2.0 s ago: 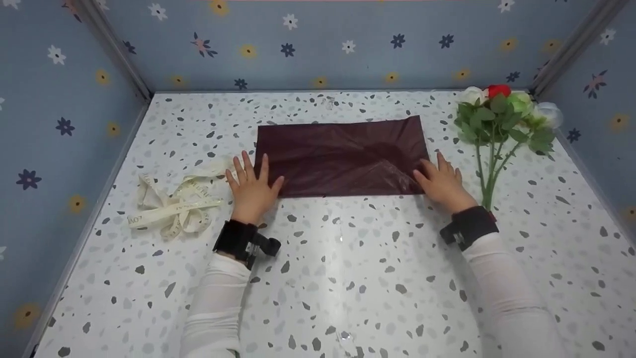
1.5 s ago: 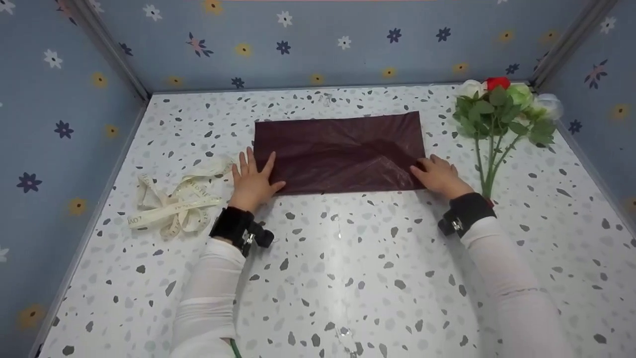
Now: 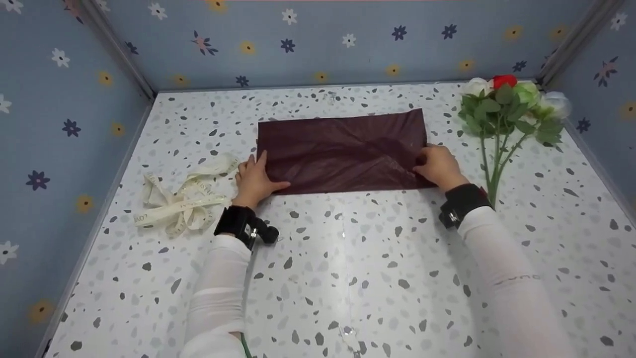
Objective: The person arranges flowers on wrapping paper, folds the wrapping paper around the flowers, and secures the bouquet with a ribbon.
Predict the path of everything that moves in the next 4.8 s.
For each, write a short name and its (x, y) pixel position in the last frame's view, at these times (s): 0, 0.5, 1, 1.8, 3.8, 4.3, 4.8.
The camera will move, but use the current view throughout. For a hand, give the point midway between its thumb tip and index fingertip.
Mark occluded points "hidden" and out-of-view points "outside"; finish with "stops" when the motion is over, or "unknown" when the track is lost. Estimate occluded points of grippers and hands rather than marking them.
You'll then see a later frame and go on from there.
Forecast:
dark red wrapping paper: (344, 153) (347, 154) (350, 150) (350, 151) (349, 152) (352, 153) (352, 171)
left hand: (270, 162) (268, 161) (264, 158) (254, 151) (249, 144) (257, 150) (262, 163)
right hand: (410, 158) (423, 147) (419, 154) (420, 154) (436, 139) (445, 137) (434, 151)

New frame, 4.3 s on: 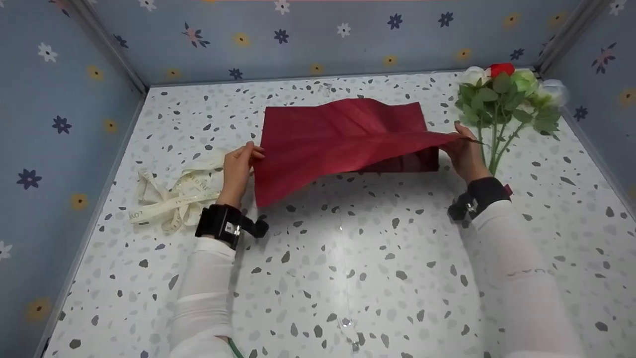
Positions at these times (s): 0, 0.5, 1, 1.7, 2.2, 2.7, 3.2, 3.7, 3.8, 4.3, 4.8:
dark red wrapping paper: (348, 145) (349, 164) (348, 165) (343, 159) (343, 153) (342, 152) (342, 151) (344, 152) (346, 152) stops
left hand: (252, 144) (257, 157) (260, 166) (262, 174) (270, 174) (298, 180) (320, 198) (319, 198) unknown
right hand: (442, 127) (430, 142) (423, 157) (420, 163) (412, 166) (400, 168) (393, 167) (386, 158) (388, 161) (390, 165) (390, 170)

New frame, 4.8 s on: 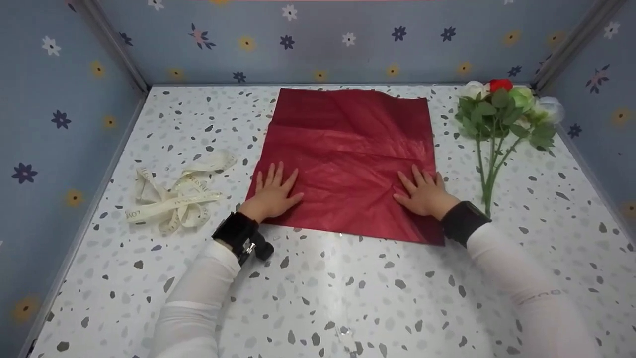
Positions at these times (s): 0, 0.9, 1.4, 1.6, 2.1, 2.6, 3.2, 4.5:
left hand: (296, 178) (319, 192) (326, 191) (330, 195) (330, 195) unknown
right hand: (390, 179) (375, 184) (365, 187) (361, 187) (364, 182) (378, 181) (377, 184) (385, 177)

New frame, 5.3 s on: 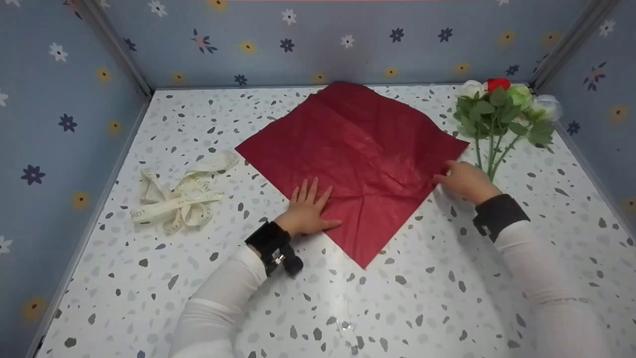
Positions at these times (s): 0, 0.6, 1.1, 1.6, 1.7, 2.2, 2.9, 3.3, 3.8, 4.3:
red rose: (493, 126) (493, 126) (493, 126) (492, 125) (493, 125) (492, 123) (499, 100) (472, 73) (381, 77) (352, 94)
right hand: (430, 169) (476, 173) (478, 200) (477, 193) (477, 189) (479, 180) (477, 157) (451, 138) (382, 144) (357, 158)

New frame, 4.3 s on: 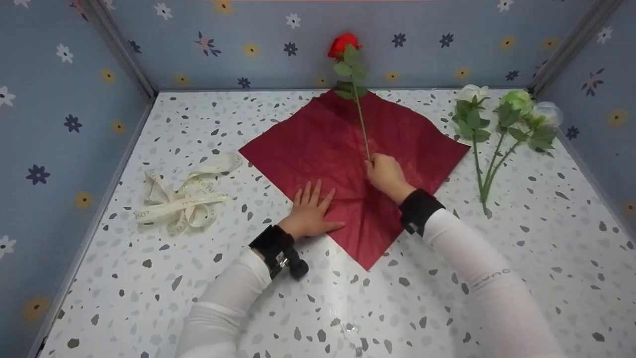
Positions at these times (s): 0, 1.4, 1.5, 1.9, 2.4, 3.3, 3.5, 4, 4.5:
red rose: (356, 97) (351, 124) stops
right hand: (360, 161) (357, 179) (357, 179) (357, 180) (364, 175) (423, 161) (436, 164) (454, 173) (470, 173)

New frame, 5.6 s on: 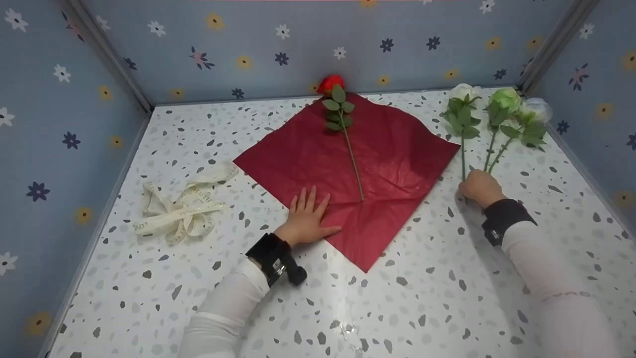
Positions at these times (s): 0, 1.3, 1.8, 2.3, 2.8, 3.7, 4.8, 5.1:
white rose: (462, 136) (382, 103) (363, 121) (359, 125) (356, 126) stops
right hand: (457, 187) (382, 156) (368, 164) (363, 166) (357, 171) (353, 173) (413, 147) (438, 150)

